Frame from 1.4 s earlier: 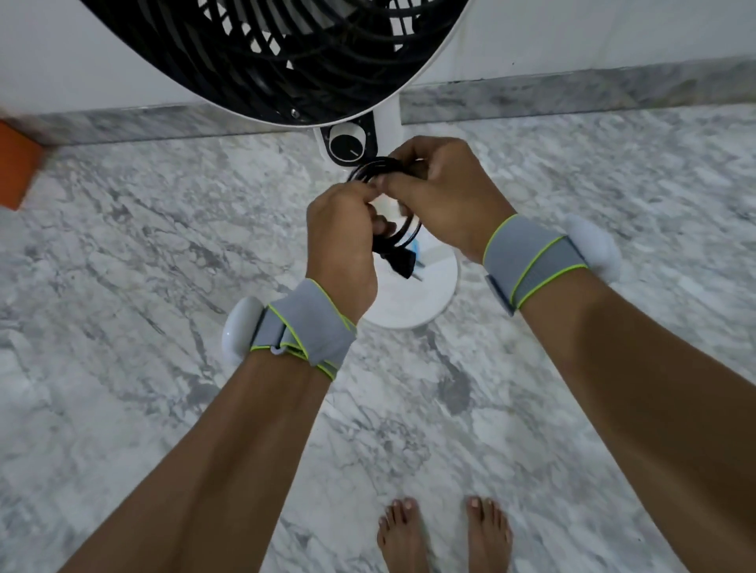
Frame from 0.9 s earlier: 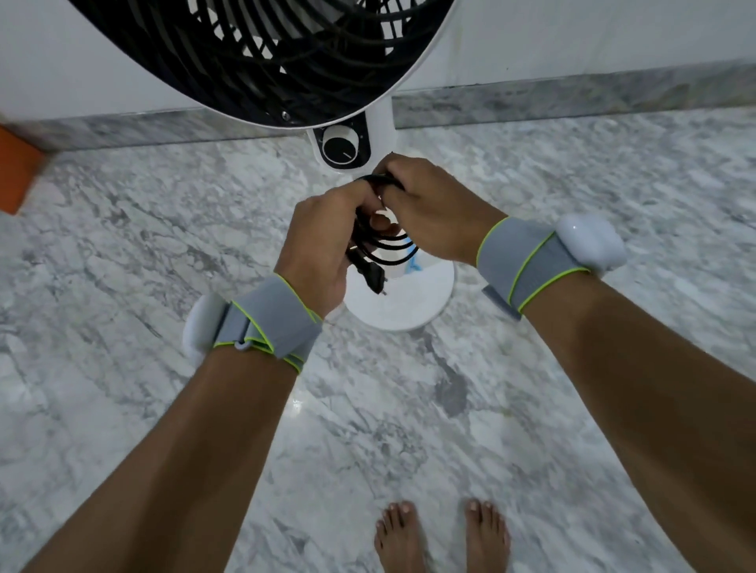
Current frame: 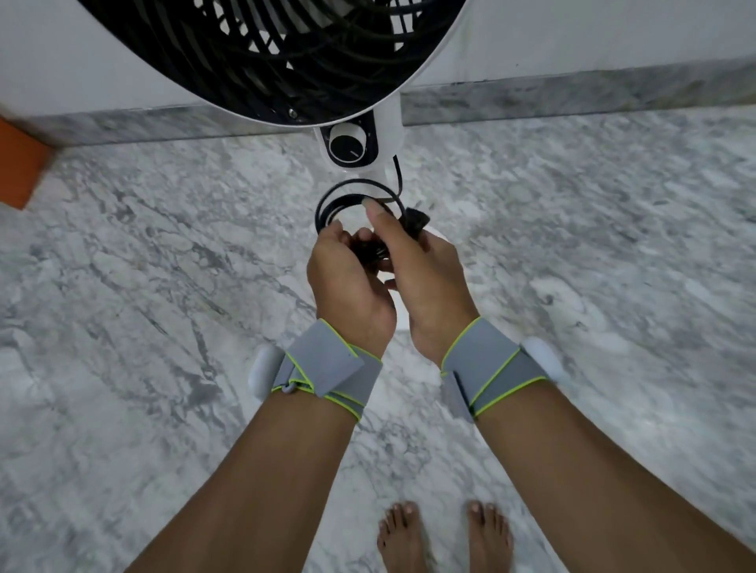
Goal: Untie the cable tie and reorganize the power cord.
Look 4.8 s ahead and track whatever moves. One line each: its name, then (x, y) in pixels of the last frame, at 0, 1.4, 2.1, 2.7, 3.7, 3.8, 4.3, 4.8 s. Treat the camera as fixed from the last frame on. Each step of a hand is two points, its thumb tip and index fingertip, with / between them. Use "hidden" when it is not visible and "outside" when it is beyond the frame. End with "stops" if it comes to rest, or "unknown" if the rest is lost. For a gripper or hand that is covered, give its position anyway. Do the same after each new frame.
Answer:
black power cord: (364, 225) (429, 268) (420, 255) (428, 265) (432, 268) (432, 270) (420, 251) (426, 242)
left hand: (349, 224)/(370, 232) (421, 259)/(404, 270) (410, 248)/(405, 262) (420, 253)/(420, 264) (416, 251)/(429, 261) (409, 240)/(420, 259) (388, 219)/(410, 230) (399, 224)/(424, 241)
right hand: (364, 209)/(362, 238) (444, 252)/(452, 253) (415, 223)/(410, 229) (394, 233)/(412, 241) (411, 240)/(398, 236) (411, 235)/(404, 245) (405, 228)/(399, 226) (441, 200)/(433, 225)

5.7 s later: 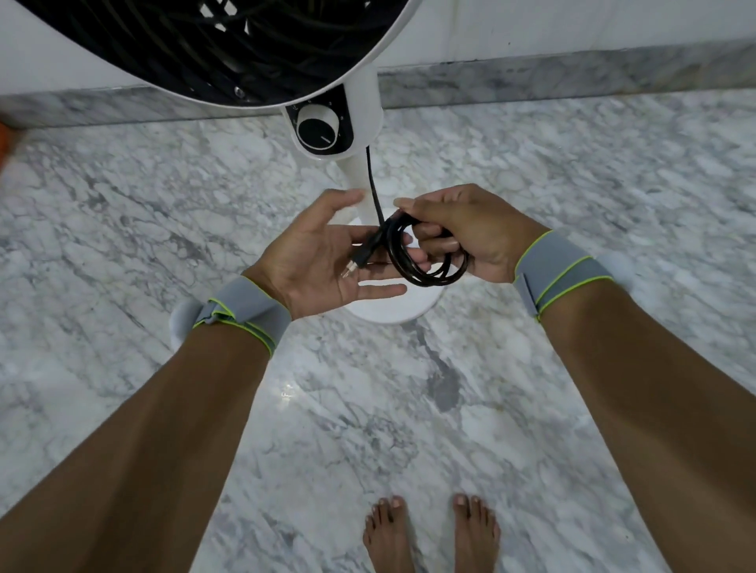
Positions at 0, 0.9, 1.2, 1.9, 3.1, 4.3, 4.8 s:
black power cord: (419, 248) (409, 238) (398, 227) (420, 216) (400, 209) (425, 193) (420, 184)
left hand: (376, 202)/(411, 242) (412, 223)/(419, 224) (394, 217)/(399, 236) (423, 226)/(445, 243) (405, 218)/(414, 216) (410, 185)/(424, 183) (415, 180)/(425, 176)
right hand: (398, 205)/(397, 225) (404, 175)/(412, 214) (394, 163)/(405, 208) (415, 165)/(424, 199) (452, 179)/(480, 206) (424, 136)/(427, 172) (432, 145)/(435, 178)

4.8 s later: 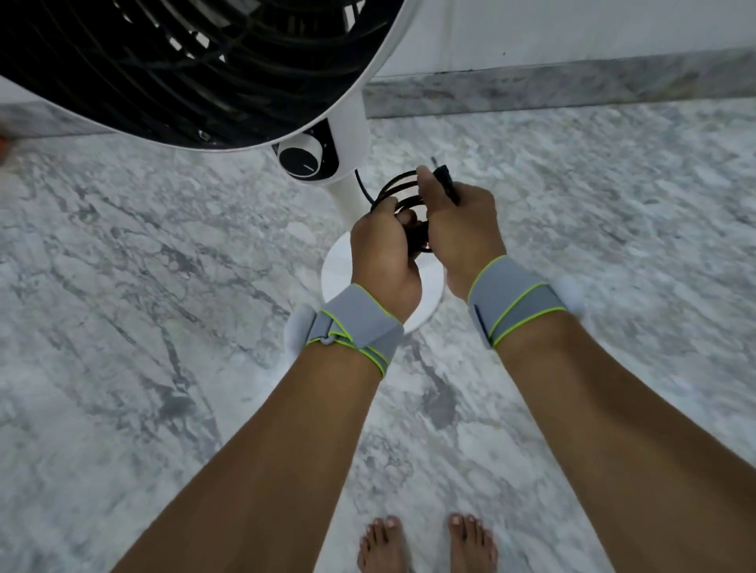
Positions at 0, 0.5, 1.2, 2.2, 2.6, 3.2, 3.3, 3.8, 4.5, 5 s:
black power cord: (409, 210) (407, 210) (404, 213) (414, 216) (417, 218) (435, 206) (441, 201) (463, 145) (421, 215) (406, 213)
left hand: (404, 206)/(414, 203) (373, 186)/(393, 203) (390, 162)/(413, 184) (393, 158)/(422, 181) (399, 187)/(412, 192) (441, 171)/(438, 162) (451, 173)/(446, 172) (451, 125)/(451, 119) (418, 207)/(415, 204) (415, 202)/(425, 197)
right hand: (421, 170)/(424, 205) (401, 178)/(405, 192) (383, 142)/(392, 187) (399, 160)/(396, 189) (422, 161)/(428, 181) (431, 150)/(439, 179) (438, 144)/(443, 177) (475, 100)/(484, 131) (435, 170)/(437, 199) (407, 156)/(421, 182)

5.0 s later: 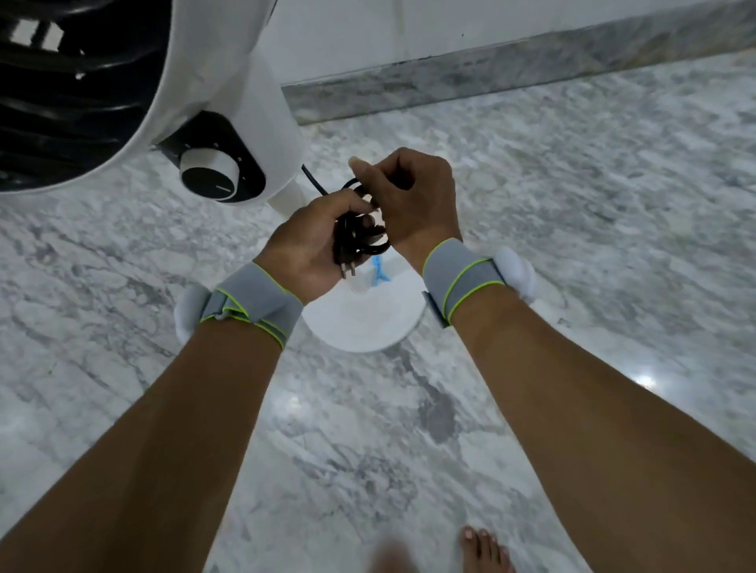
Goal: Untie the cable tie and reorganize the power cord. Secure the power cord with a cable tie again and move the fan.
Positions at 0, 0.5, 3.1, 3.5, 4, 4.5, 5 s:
black power cord: (360, 225) (347, 201) (346, 208) (348, 217) (333, 218) (329, 233) (320, 242)
blue plastic clip: (379, 271) (379, 271) (394, 234) (388, 242) (379, 268) (381, 212) (356, 185)
left hand: (370, 210)/(378, 203) (353, 198)/(383, 196) (332, 212)/(347, 224) (344, 222)/(347, 229) (314, 209)/(335, 221) (295, 226)/(317, 226) (290, 215)/(303, 243)
right hand: (353, 159)/(370, 187) (326, 170)/(343, 197) (381, 261)/(381, 261) (379, 252)/(381, 252) (401, 230)/(368, 273) (417, 171)/(388, 222) (396, 123)/(374, 181)

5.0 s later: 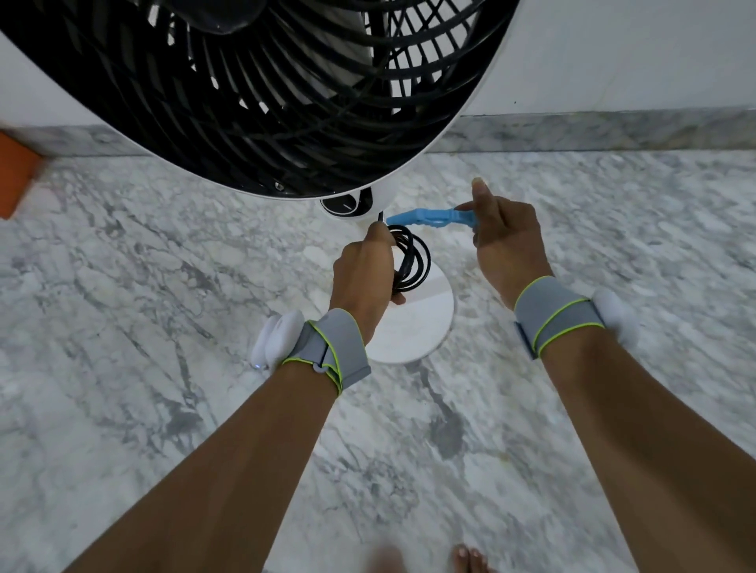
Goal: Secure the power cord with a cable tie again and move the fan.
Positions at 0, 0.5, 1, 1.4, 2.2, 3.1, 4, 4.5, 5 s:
black power cord: (405, 256) (401, 261) (409, 264) (409, 268) (406, 268) (408, 270) (410, 271) (415, 269) (408, 270)
blue plastic clip: (433, 217) (432, 211) (425, 223) (409, 231) (435, 218) (402, 242) (400, 250) (411, 242) (416, 238)
left hand: (386, 233)/(393, 255) (389, 235)/(386, 268) (384, 205)/(407, 243) (388, 218)/(400, 239) (384, 217)/(392, 251) (378, 228)/(396, 242) (389, 239)/(403, 246) (393, 235)/(408, 245) (399, 247)/(400, 246)
right hand: (478, 179)/(450, 217) (467, 166)/(448, 207) (455, 176)/(439, 217) (445, 199)/(432, 232) (461, 188)/(454, 216) (422, 204)/(421, 229) (411, 209)/(419, 241) (418, 219)/(417, 230) (408, 237)/(405, 229)

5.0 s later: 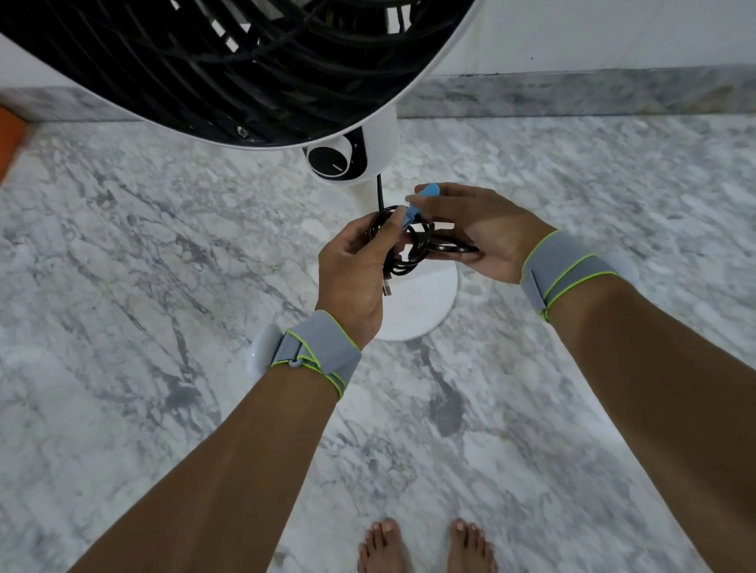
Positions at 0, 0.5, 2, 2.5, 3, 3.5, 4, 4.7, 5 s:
black power cord: (408, 242) (404, 236) (425, 235) (426, 241) (401, 234) (394, 220) (403, 212) (396, 187) (398, 214)
blue plastic clip: (417, 206) (399, 204) (397, 204) (405, 202) (484, 185) (502, 319) (496, 320) (418, 237) (452, 301)
left hand: (398, 215)/(399, 214) (380, 207)/(391, 208) (428, 213)/(398, 205) (421, 226)/(399, 214) (376, 222)/(378, 214) (361, 206)/(366, 208) (380, 203)/(363, 191) (390, 198)/(392, 192) (381, 211)/(378, 190)
right hand: (408, 204)/(405, 196) (417, 201)/(401, 213) (425, 168)/(420, 195) (437, 173)/(429, 201) (523, 160)/(510, 171) (459, 222)/(451, 232) (444, 181)/(444, 214) (378, 233)/(369, 218) (413, 175)/(438, 226)

